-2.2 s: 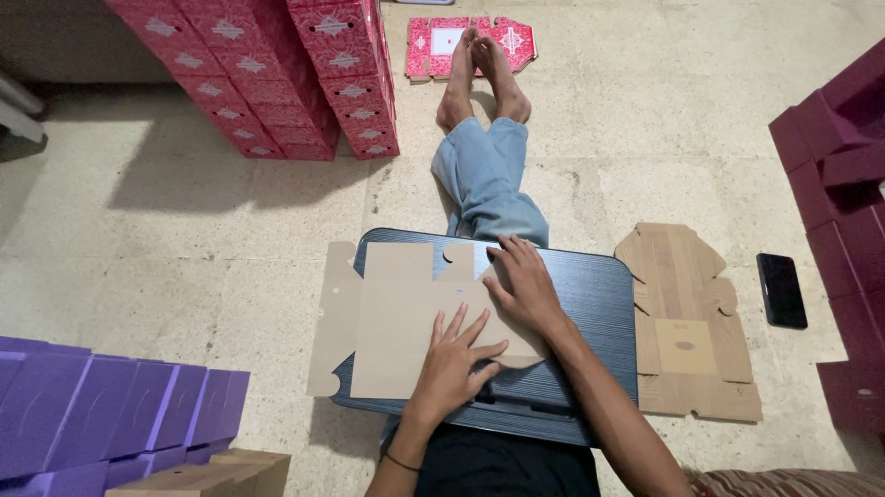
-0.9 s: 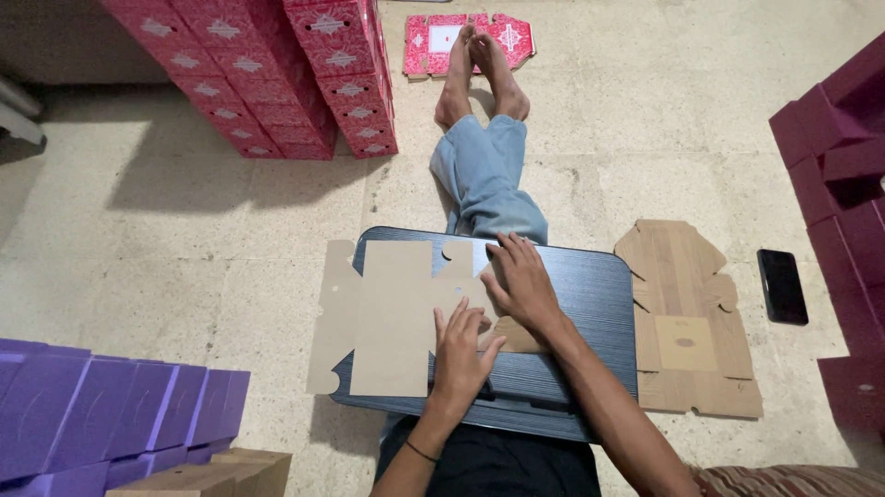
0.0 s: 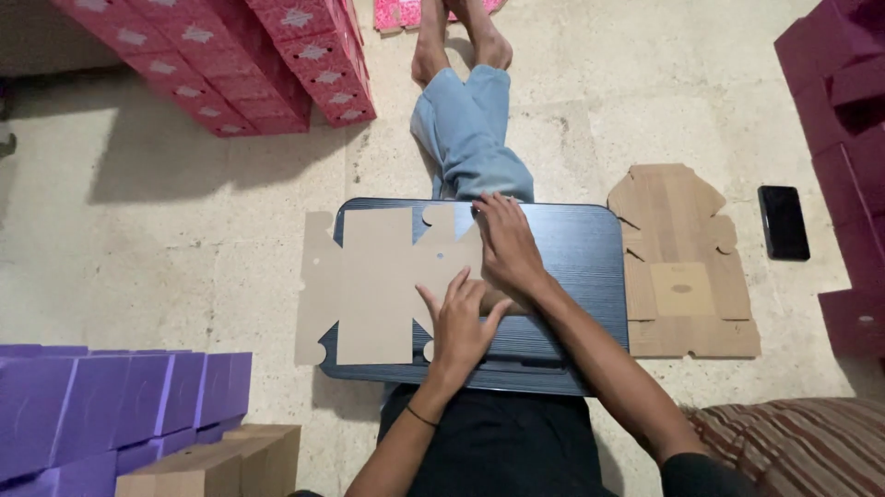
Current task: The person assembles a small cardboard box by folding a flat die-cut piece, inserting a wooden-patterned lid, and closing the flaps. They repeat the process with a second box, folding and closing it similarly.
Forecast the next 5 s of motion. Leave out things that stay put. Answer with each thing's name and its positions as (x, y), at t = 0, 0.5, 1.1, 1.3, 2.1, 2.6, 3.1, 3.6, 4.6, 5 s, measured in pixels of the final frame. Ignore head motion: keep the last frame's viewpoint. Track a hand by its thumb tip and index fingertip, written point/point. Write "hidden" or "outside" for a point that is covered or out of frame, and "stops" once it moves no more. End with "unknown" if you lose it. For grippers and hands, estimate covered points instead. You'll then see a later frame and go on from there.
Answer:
left hand: (509, 308)/(494, 294) (510, 306)/(494, 276) (500, 304)/(487, 267) (501, 307)/(475, 263) (499, 307)/(493, 275) (499, 306)/(493, 274) (500, 306)/(487, 267) (500, 305)/(488, 266) (507, 304)/(474, 265) (505, 305)/(466, 251)
right hand: (482, 233)/(474, 208) (506, 219)/(497, 198) (500, 240)/(486, 214) (491, 261)/(477, 239) (492, 263)/(513, 210) (516, 260)/(521, 212) (513, 257)/(513, 234) (512, 252)/(519, 246) (500, 245)/(498, 243) (499, 268)/(503, 262)

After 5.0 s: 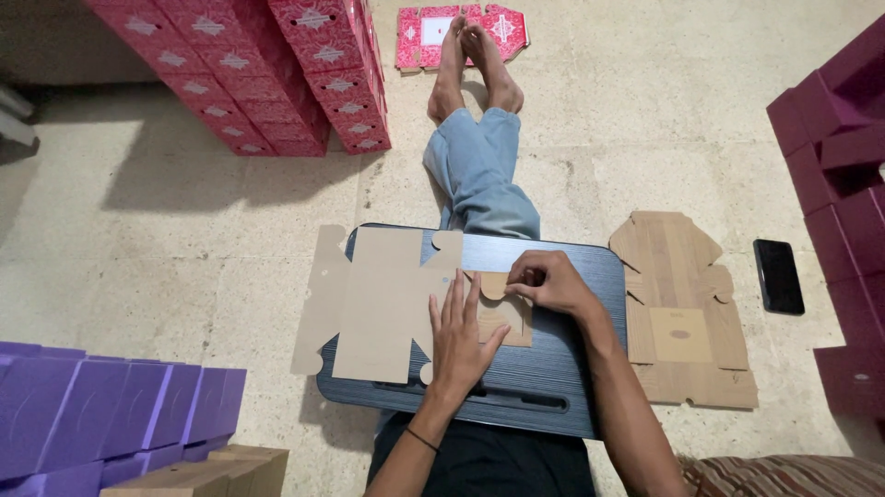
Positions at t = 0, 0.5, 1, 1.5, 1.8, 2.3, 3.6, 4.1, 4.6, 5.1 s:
wood-patterned die-cut cardboard box: (404, 305) (404, 306) (412, 302) (406, 302) (411, 302) (420, 296) (417, 296) (421, 296) (442, 300) (441, 301)
left hand: (510, 327)/(475, 271) (511, 326)/(497, 291) (513, 332)/(488, 286) (453, 314)/(446, 278) (456, 296)/(442, 229) (482, 314)/(460, 275) (493, 311)/(477, 276) (498, 311)/(482, 275) (493, 392)/(487, 309) (487, 354)/(487, 332)
right hand: (506, 290)/(510, 284) (501, 284)/(503, 278) (485, 265)/(498, 280) (487, 261)/(498, 279) (491, 259)/(504, 277) (494, 255)/(508, 269) (495, 254)/(506, 261) (476, 265)/(512, 258) (479, 260)/(515, 266) (483, 262)/(501, 269)

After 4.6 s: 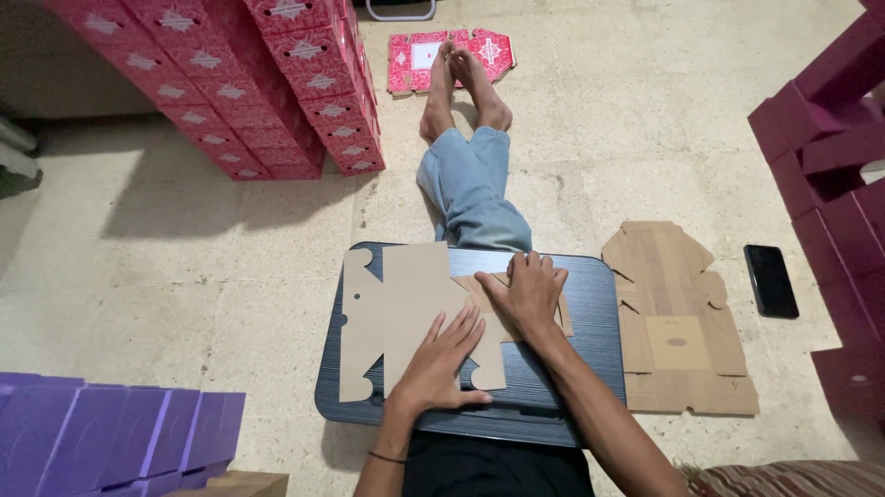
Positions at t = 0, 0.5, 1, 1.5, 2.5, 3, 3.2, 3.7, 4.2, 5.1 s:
wood-patterned die-cut cardboard box: (442, 312) (442, 313) (442, 311) (446, 310) (445, 312) (457, 313) (479, 308) (487, 304) (487, 310) (489, 313)
left hand: (496, 401)/(487, 319) (489, 364)/(488, 342) (481, 336)/(460, 319) (478, 333)/(461, 321) (428, 271)/(424, 247) (466, 331)/(452, 297) (493, 324)/(478, 291) (498, 381)/(477, 310) (487, 412)/(477, 331) (467, 343)/(454, 313)
right hand: (477, 272)/(513, 277) (482, 274)/(499, 280) (472, 281)/(492, 281) (460, 288)/(487, 285) (464, 290)/(469, 270) (475, 282)/(484, 263) (483, 270)/(511, 253) (483, 270)/(517, 251) (481, 276)/(481, 270) (483, 269)/(486, 281)

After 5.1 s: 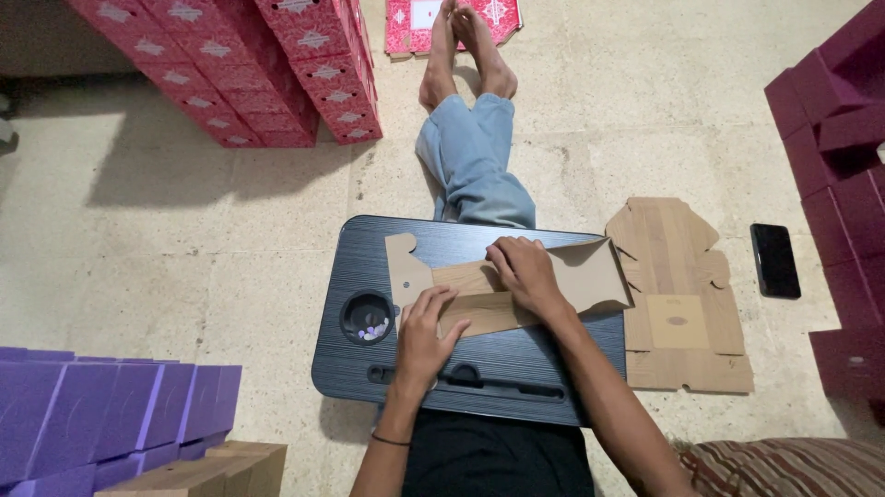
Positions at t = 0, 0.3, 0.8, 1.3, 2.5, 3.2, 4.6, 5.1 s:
wood-patterned die-cut cardboard box: (495, 291) (495, 292) (500, 285) (519, 275) (527, 280) (529, 280) (523, 288) (509, 298)
left hand: (472, 322)/(458, 291) (478, 317)/(462, 292) (500, 317)/(469, 293) (508, 307)/(502, 293) (489, 294)/(460, 260) (438, 323)/(430, 279) (432, 328)/(413, 278) (481, 330)/(444, 287)
right hand: (490, 246)/(491, 258) (488, 242)/(492, 257) (477, 250)/(493, 251) (499, 244)/(520, 245) (501, 246)/(518, 246) (502, 245)/(519, 246) (494, 251)/(509, 252) (483, 254)/(473, 255)

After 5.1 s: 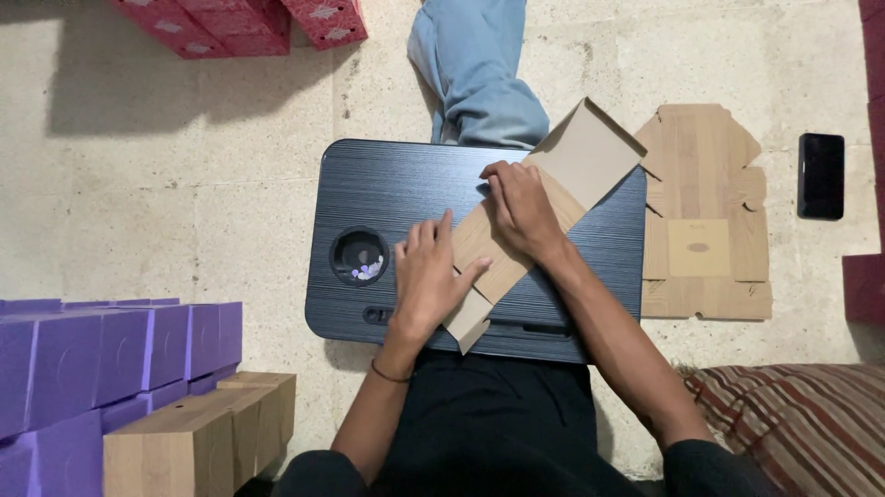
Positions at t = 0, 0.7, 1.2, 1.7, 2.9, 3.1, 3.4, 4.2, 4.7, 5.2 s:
wood-patterned die-cut cardboard box: (523, 228) (521, 228) (507, 217) (334, 133) (397, 173) (402, 167) (402, 169) (383, 178) (376, 180) (373, 183)
left hand: (491, 264)/(449, 217) (491, 265)/(459, 211) (467, 231)/(458, 208) (359, 172)/(320, 164) (419, 223)/(426, 218) (404, 242)/(407, 256) (386, 229)/(368, 202) (423, 219)/(422, 236) (417, 218)/(420, 227) (424, 221)/(428, 224)
right hand: (494, 177)/(482, 179) (517, 166)/(498, 164) (529, 177)/(508, 172) (538, 175)/(540, 162) (511, 167)/(510, 190) (525, 159)/(523, 185) (525, 164)/(521, 173) (475, 196)/(483, 188) (479, 195)/(478, 189) (474, 196)/(469, 197)

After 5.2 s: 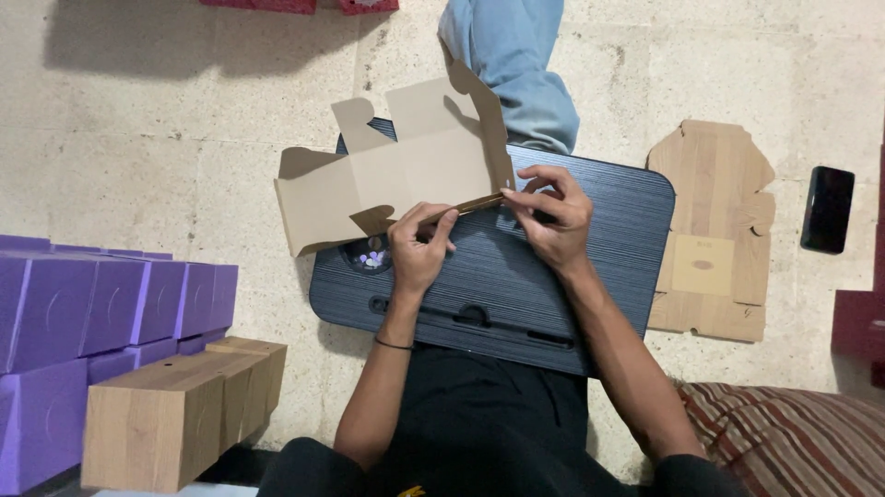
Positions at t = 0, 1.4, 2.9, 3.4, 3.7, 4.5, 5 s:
wood-patterned die-cut cardboard box: (408, 166) (444, 145) (434, 148) (432, 148) (419, 148) (437, 144) (493, 118)
left hand: (455, 212)/(458, 214) (420, 205)/(391, 172) (442, 207)/(448, 193) (439, 209)/(449, 193) (424, 209)/(433, 202) (488, 249)/(457, 230) (418, 216)/(417, 216)
right hand: (510, 192)/(506, 193) (531, 188)/(546, 203) (492, 222)/(499, 225) (491, 224)/(494, 225) (489, 217)/(483, 214) (541, 180)/(553, 158) (595, 154)/(602, 139)

